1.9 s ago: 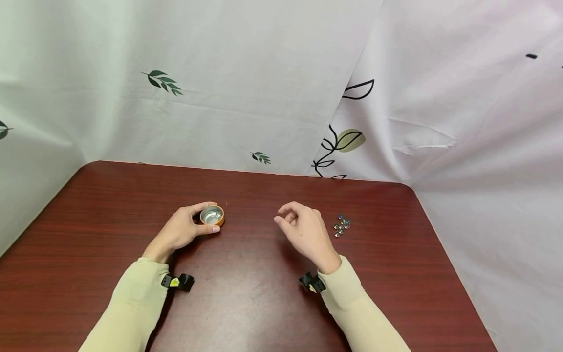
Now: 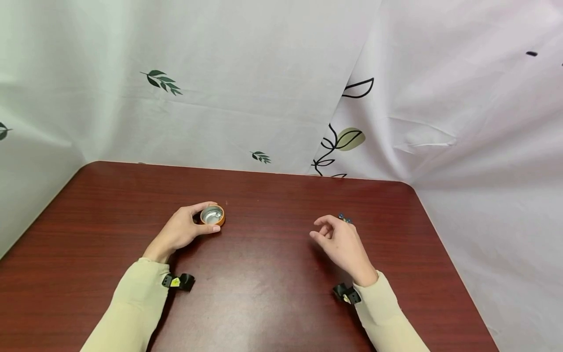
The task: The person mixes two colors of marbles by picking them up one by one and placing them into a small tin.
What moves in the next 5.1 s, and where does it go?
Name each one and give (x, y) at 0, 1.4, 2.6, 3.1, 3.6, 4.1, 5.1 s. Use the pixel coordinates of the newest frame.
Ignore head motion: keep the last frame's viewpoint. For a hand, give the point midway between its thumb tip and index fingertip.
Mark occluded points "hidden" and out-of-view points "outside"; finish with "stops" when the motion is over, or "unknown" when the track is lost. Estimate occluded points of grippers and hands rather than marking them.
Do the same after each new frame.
right hand: (310, 233) (333, 234) stops

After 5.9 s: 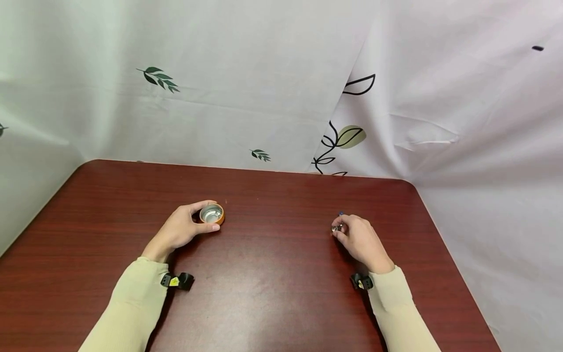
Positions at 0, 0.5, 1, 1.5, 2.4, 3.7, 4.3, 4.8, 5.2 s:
small shiny glass marble: (333, 230) (331, 226) (322, 224) (308, 223) (282, 218) (243, 217) (224, 217) (217, 216) (214, 215)
right hand: (331, 233) (329, 230) (320, 229) (304, 226) (277, 221) (235, 220) (217, 221) (210, 220) (207, 219)

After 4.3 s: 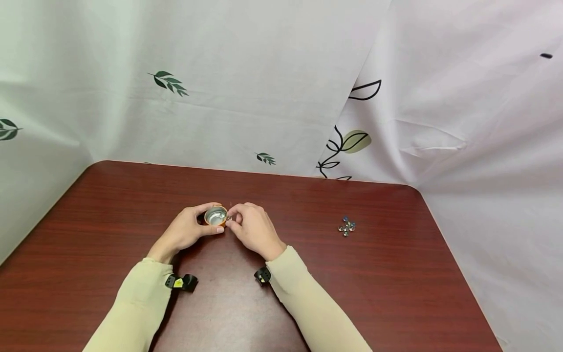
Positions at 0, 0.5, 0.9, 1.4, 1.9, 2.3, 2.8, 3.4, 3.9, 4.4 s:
small shiny glass marble: (229, 219) (222, 218) (220, 217) (218, 217) (218, 217) (217, 217) hidden hidden hidden hidden
right hand: (222, 222) (215, 221) (212, 221) (211, 220) (211, 221) (212, 219) (215, 218) (227, 216) (237, 215) (248, 217)

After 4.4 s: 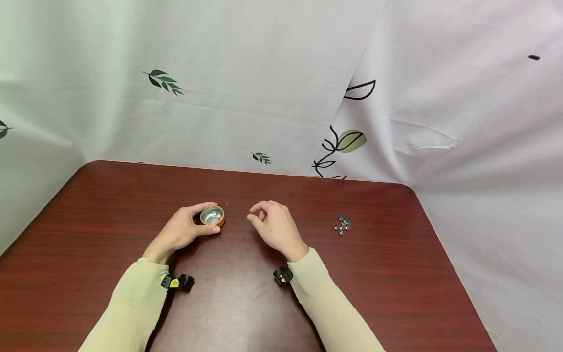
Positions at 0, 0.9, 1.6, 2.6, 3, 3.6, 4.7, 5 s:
right hand: (244, 217) (266, 216) (287, 221) (309, 228) (317, 230) (326, 235) (335, 237) (337, 236)

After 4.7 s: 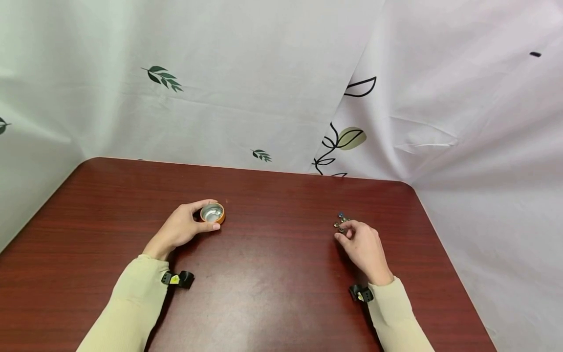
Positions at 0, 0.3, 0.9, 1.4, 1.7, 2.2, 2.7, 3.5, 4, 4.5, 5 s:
small dark glass marble: (341, 230) (341, 230) (341, 230) (341, 230) (340, 234) (340, 237) (339, 236) (339, 234) (335, 232) (327, 228) (319, 224)
right hand: (335, 234) (336, 234) (338, 233) (338, 235) (340, 236) (338, 240) (338, 240) (337, 239) (333, 236) (325, 232) (316, 228)

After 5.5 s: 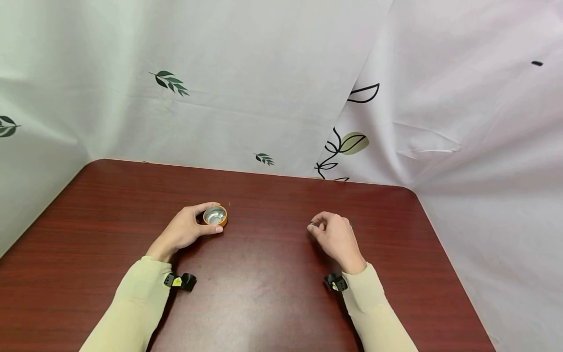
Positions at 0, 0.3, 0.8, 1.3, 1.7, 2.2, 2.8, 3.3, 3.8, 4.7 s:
small dark glass marble: (311, 224) (302, 223) (290, 222) (278, 221) (267, 221) (255, 218) (241, 218) (229, 217) (223, 218) (222, 218)
right hand: (307, 227) (298, 226) (285, 225) (273, 224) (262, 224) (249, 222) (234, 220) (222, 220) (215, 220) (215, 220)

